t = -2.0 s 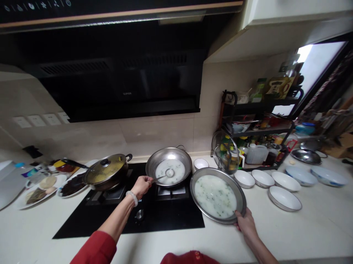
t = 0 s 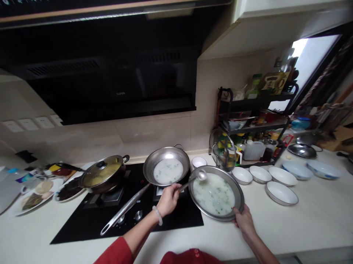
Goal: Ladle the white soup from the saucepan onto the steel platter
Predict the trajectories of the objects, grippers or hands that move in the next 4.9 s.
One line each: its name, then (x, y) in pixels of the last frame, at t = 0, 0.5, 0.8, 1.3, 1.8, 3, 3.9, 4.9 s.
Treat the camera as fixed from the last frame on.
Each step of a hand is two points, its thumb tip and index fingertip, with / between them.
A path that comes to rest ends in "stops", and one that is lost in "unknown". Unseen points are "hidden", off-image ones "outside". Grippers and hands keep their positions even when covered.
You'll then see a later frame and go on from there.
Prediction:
small steel ladle: (194, 180) (162, 173) (164, 176) (165, 175) (165, 175) (195, 185) (190, 175) (155, 175)
left hand: (179, 191)/(183, 187) (151, 181)/(155, 179) (154, 183)/(157, 182) (153, 181)/(154, 180) (155, 180)/(153, 181) (180, 190)/(182, 190) (175, 187)/(176, 184) (147, 182)/(150, 181)

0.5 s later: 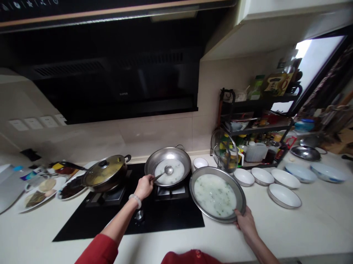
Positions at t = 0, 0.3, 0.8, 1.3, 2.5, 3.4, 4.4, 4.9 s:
small steel ladle: (163, 173) (165, 176) (166, 175) (166, 175) (196, 185) (191, 176) (157, 175) (160, 175)
left hand: (152, 181)/(156, 179) (155, 183)/(158, 182) (154, 181)/(155, 180) (156, 180)/(154, 181) (181, 191)/(183, 190) (176, 187)/(177, 184) (148, 182)/(151, 181) unknown

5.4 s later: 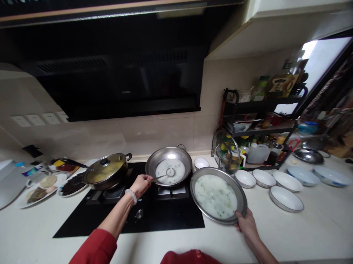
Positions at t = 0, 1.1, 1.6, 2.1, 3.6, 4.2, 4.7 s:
small steel ladle: (165, 175) (195, 184) (199, 187) (177, 169) (167, 177) stops
left hand: (155, 179)/(153, 180) (180, 188)/(180, 188) (180, 203)/(190, 195) (165, 179)/(166, 176) (158, 181)/(157, 182) (156, 182)/(157, 181) (154, 182)/(157, 180)

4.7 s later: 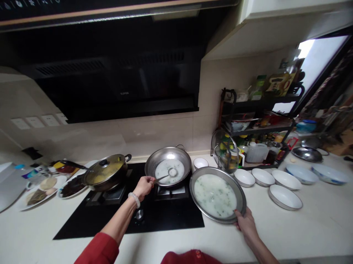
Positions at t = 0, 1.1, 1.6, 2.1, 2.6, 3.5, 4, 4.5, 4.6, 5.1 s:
small steel ladle: (167, 175) (185, 177) (197, 188) (176, 169) (159, 171) (164, 174) (164, 174) (165, 175) (166, 174) (183, 175)
left hand: (154, 182)/(156, 181) (172, 183)/(172, 183) (181, 204)/(189, 197) (163, 181)/(165, 177) (151, 181)/(154, 179) (153, 180)/(154, 180) (151, 181)/(154, 180) (153, 181)/(154, 179) (153, 180)/(155, 179) (169, 180)/(170, 179)

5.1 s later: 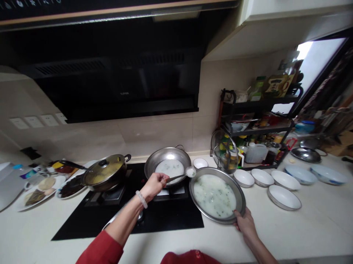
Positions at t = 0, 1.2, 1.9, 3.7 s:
small steel ladle: (183, 175) (161, 171) (162, 177) (195, 190)
left hand: (168, 181)/(170, 179) (151, 180)/(154, 177) (152, 182)/(152, 183) (181, 199)/(188, 198)

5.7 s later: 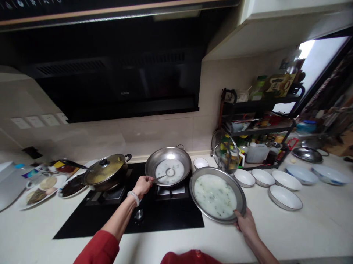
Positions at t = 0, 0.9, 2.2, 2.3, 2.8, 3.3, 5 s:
small steel ladle: (165, 175) (171, 173) (164, 172) (162, 174) (167, 177) (167, 177) (208, 193)
left hand: (155, 180)/(154, 181) (160, 179)/(159, 179) (153, 181)/(157, 179) (152, 182)/(157, 181) (156, 182)/(156, 182) (156, 181)/(155, 182) (188, 211)/(198, 202)
right hand: (234, 208)/(240, 204) (234, 208)/(240, 204) (234, 208)/(240, 204) (234, 208)/(240, 204) (234, 208)/(240, 204) (234, 208)/(239, 204) (244, 209)/(256, 204)

